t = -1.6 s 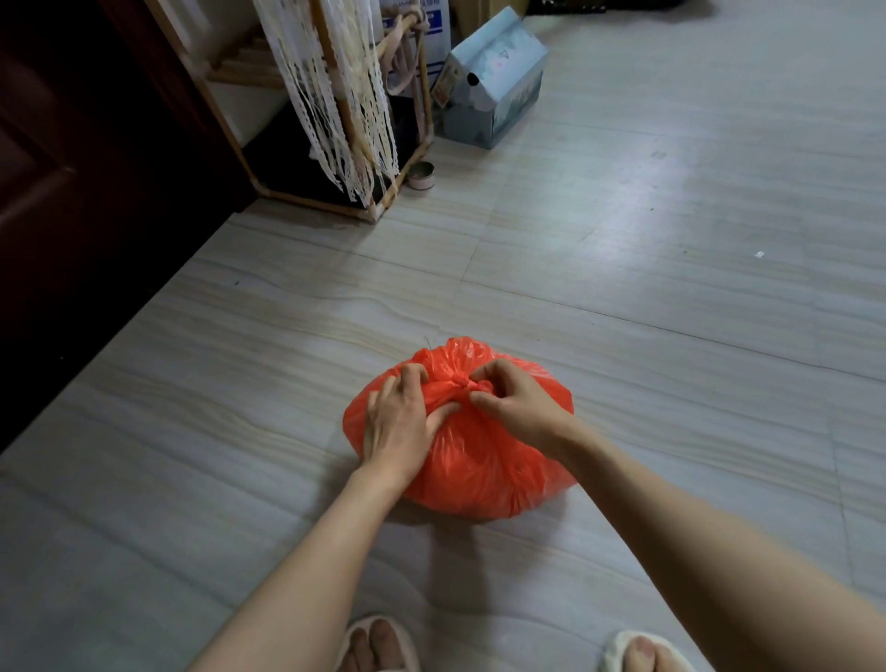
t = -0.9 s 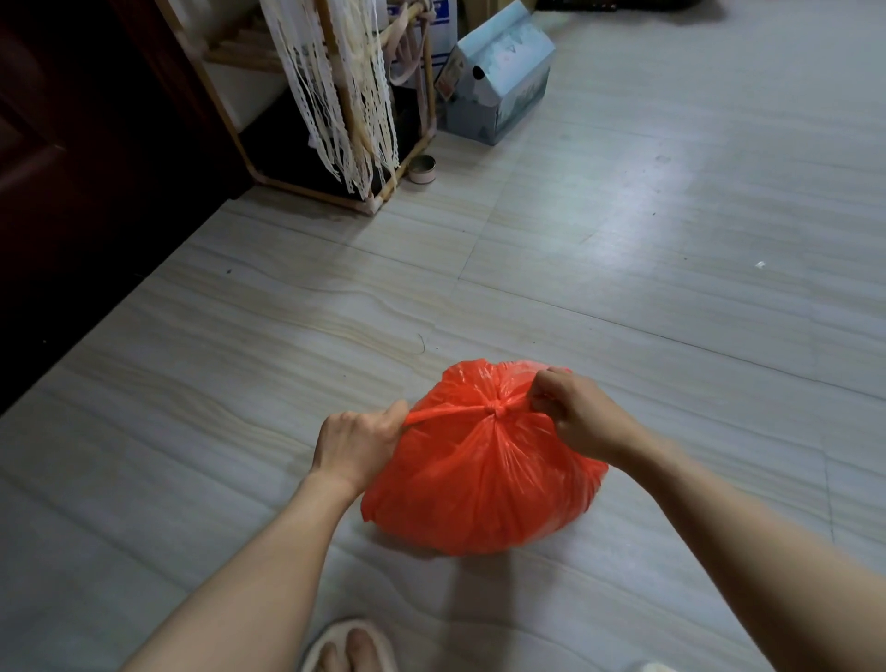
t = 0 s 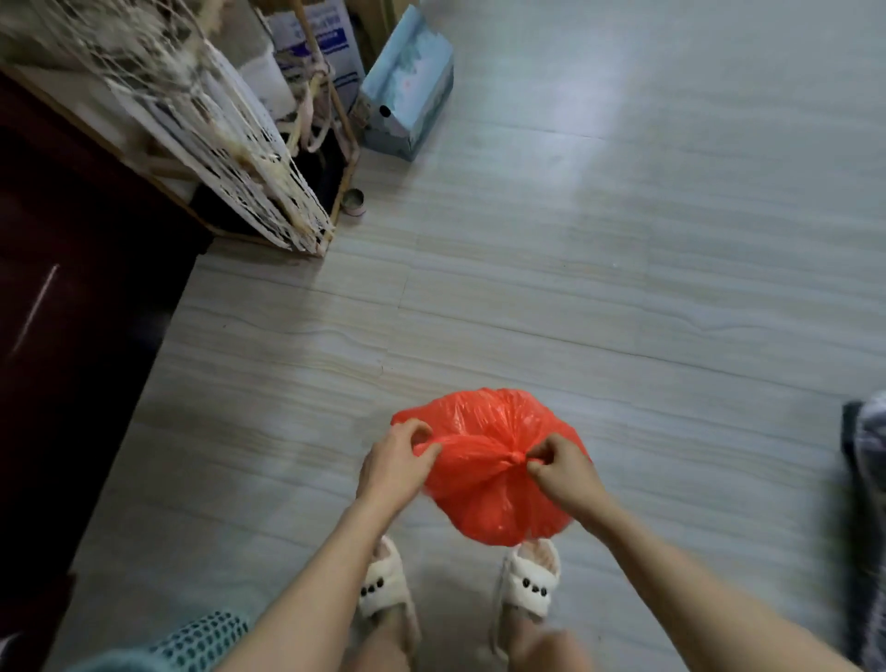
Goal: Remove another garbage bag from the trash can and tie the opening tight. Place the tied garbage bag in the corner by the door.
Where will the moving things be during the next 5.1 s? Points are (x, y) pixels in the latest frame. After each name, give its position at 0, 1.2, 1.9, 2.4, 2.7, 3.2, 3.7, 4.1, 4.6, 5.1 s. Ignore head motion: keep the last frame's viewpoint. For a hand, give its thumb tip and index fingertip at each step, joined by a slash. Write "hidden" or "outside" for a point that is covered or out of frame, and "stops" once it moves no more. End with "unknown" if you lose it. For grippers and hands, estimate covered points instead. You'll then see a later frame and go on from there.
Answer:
large red garbage bag: (494, 464) outside outside outside outside outside outside outside outside outside
left hand: (438, 440)/(431, 429) outside outside outside outside outside outside outside outside outside
right hand: (529, 464)/(529, 461) outside outside outside unknown

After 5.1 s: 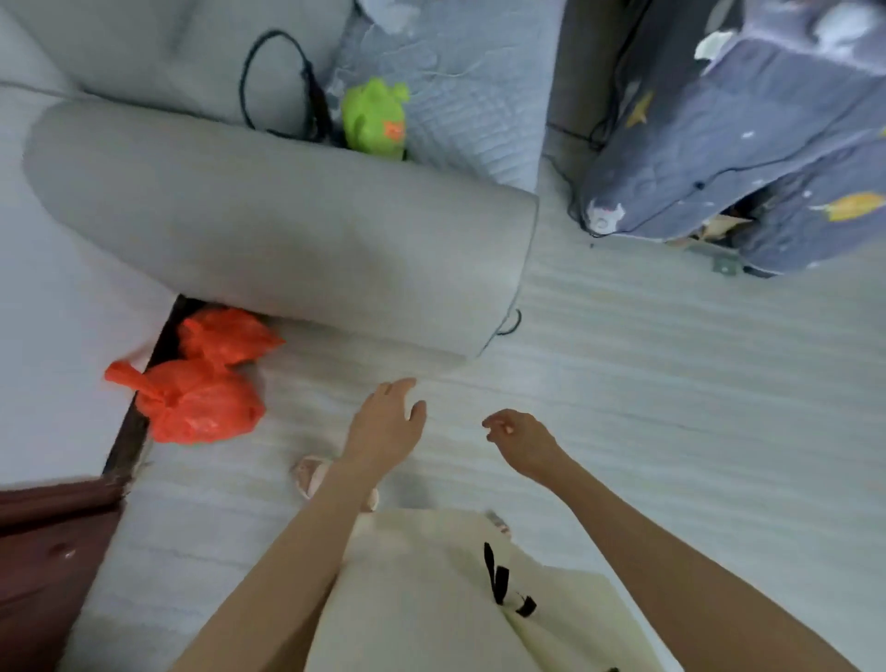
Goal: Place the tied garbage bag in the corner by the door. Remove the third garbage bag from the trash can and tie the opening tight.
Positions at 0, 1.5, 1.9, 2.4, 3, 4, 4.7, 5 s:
left hand: (420, 401)/(411, 375) outside outside outside outside outside outside outside
right hand: (493, 423)/(480, 424) outside outside outside outside outside outside outside

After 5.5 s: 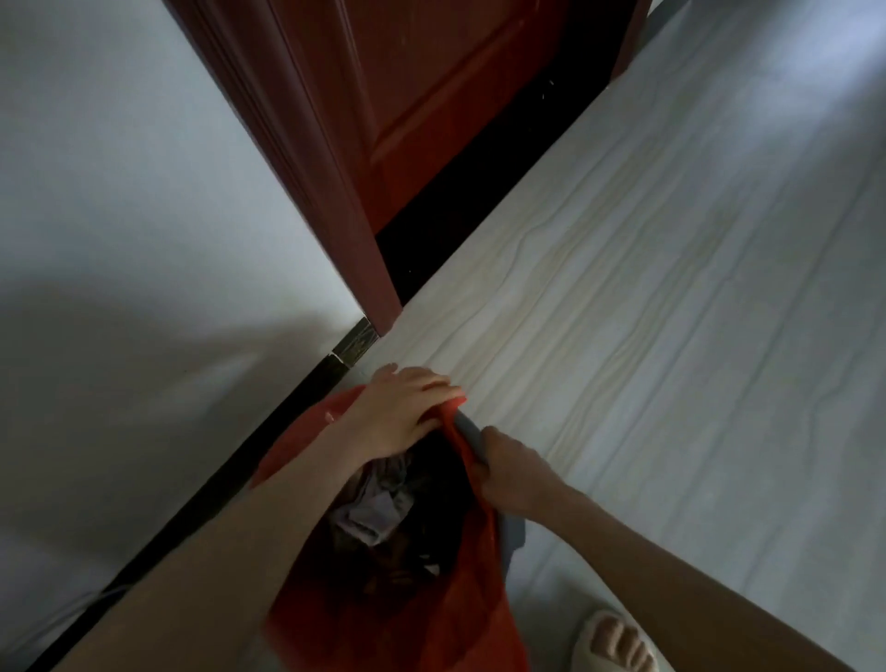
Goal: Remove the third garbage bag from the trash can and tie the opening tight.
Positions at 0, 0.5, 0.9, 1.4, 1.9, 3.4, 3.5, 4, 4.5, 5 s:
partly filled red garbage bag: (395, 533) (463, 402) (401, 396) (382, 412) (369, 375) (668, 501) (660, 504) (655, 491) (651, 464) (657, 444)
blue-gray plastic trash can: (422, 520) (465, 394) (332, 389) stops
left hand: (444, 417)/(462, 388) (396, 338)/(372, 326) (289, 377)/(257, 372) (223, 501)/(208, 496) outside outside/(849, 383) (874, 642)/(782, 394) (786, 451)/(807, 518) (738, 414)/(785, 364) (711, 498)/(693, 382)
right hand: (476, 467)/(482, 454) (510, 334)/(528, 290) (478, 388)/(492, 341) (484, 465)/(492, 480) (325, 335)/(272, 178) outside outside outside outside outside

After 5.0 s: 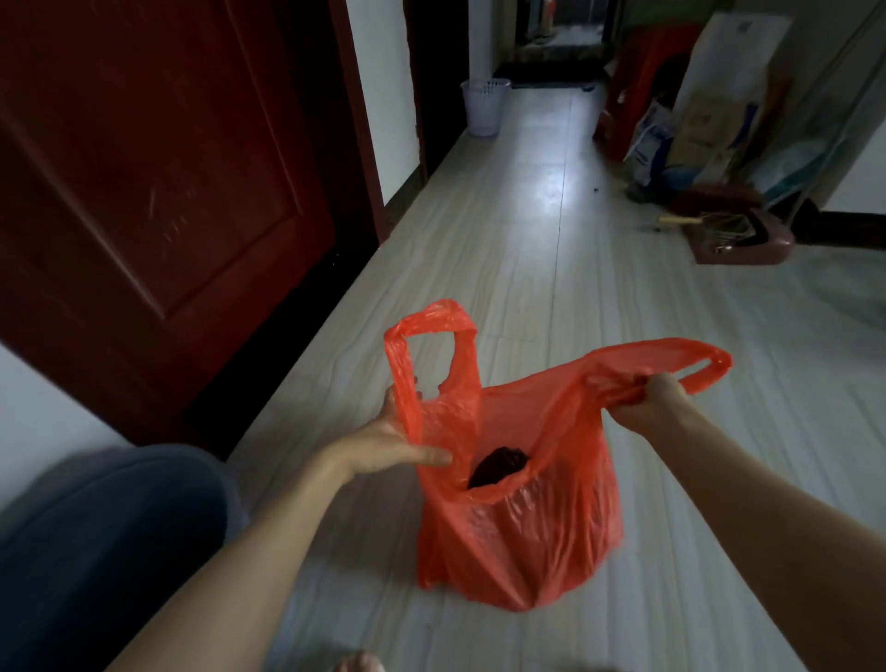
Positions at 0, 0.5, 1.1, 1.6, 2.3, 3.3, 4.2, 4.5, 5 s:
partly filled red garbage bag: (515, 492) (544, 495) (558, 491) (523, 473) (511, 465) (506, 457) (501, 486) (503, 487) (498, 493)
left hand: (450, 463)/(422, 386) (516, 520)/(528, 406) (513, 424)/(521, 423) (451, 402)/(454, 405) (458, 403)/(459, 405) (442, 404)/(448, 395) (462, 427)/(470, 416) (460, 428)/(461, 427) (494, 445)/(488, 439)
right hand: (621, 387)/(619, 369) (631, 381)/(641, 369) (667, 381)/(656, 376) (516, 459)/(510, 388) (549, 393)/(543, 397) (559, 391)/(558, 394) (527, 416)/(529, 422) (532, 416)/(517, 422) (502, 419)/(497, 423)

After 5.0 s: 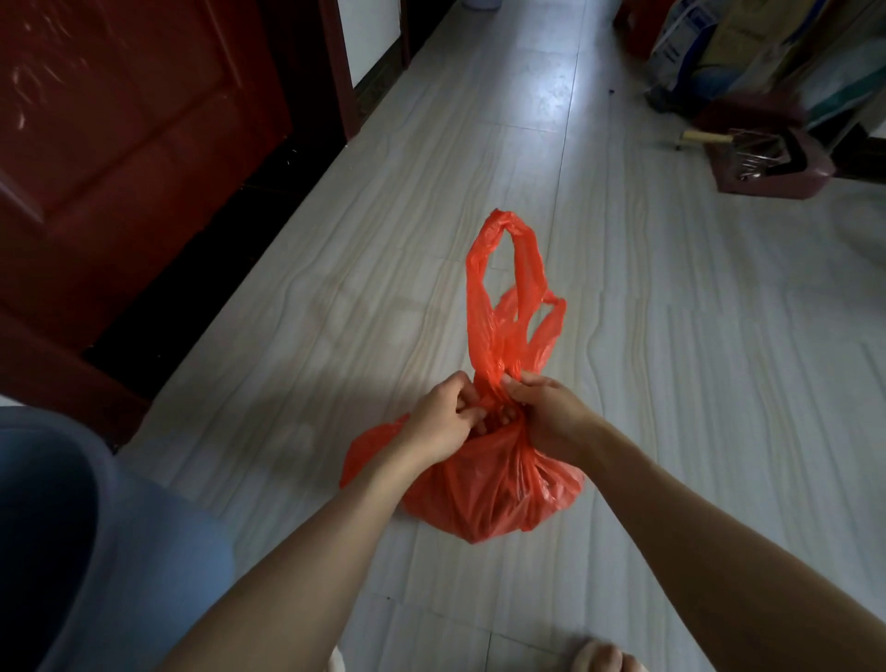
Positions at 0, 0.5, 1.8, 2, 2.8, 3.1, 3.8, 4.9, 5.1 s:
partly filled red garbage bag: (482, 474) (485, 468) (485, 471) (488, 458) (486, 468) (483, 475) (470, 470) (452, 428) (464, 456)
left hand: (479, 409)/(474, 405) (471, 398)/(475, 382) (461, 373)/(466, 409) (420, 402)/(429, 421) (402, 397)/(441, 401) (463, 396)/(455, 395) (473, 417)/(446, 409) (438, 400)/(446, 390) (463, 425)/(466, 427)
right hand: (494, 381)/(488, 389) (500, 392)/(476, 385) (524, 392)/(500, 377) (556, 403)/(561, 378) (546, 408)/(542, 385) (539, 409)/(531, 389) (542, 364)/(547, 350) (535, 447)/(524, 458) (547, 400)/(528, 394)

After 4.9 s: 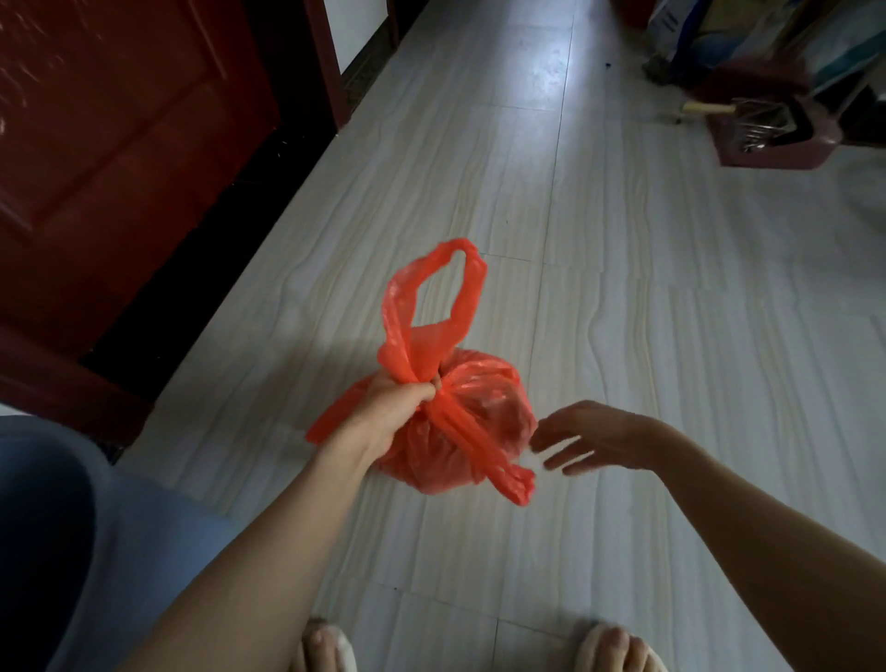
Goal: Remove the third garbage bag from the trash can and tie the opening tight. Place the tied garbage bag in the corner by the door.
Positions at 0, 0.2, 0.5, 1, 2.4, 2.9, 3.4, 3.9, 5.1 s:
partly filled red garbage bag: (450, 420) (463, 447) (465, 429) (444, 464) (470, 465) (480, 447) (470, 438) (765, 189) hidden
left hand: (435, 392)/(442, 381) (461, 417)/(464, 418) (472, 446)/(477, 442) (475, 426)/(489, 408) (462, 442)/(448, 419) (378, 449)/(393, 418) (395, 411)/(397, 392) (547, 150)/(501, 162) unknown
right hand: (535, 435)/(525, 447) (546, 387)/(527, 383) (502, 405)/(477, 390) (498, 437)/(476, 443) (474, 414)/(482, 419) (514, 411)/(518, 400) (504, 402)/(512, 416) (850, 189)/(875, 206) unknown

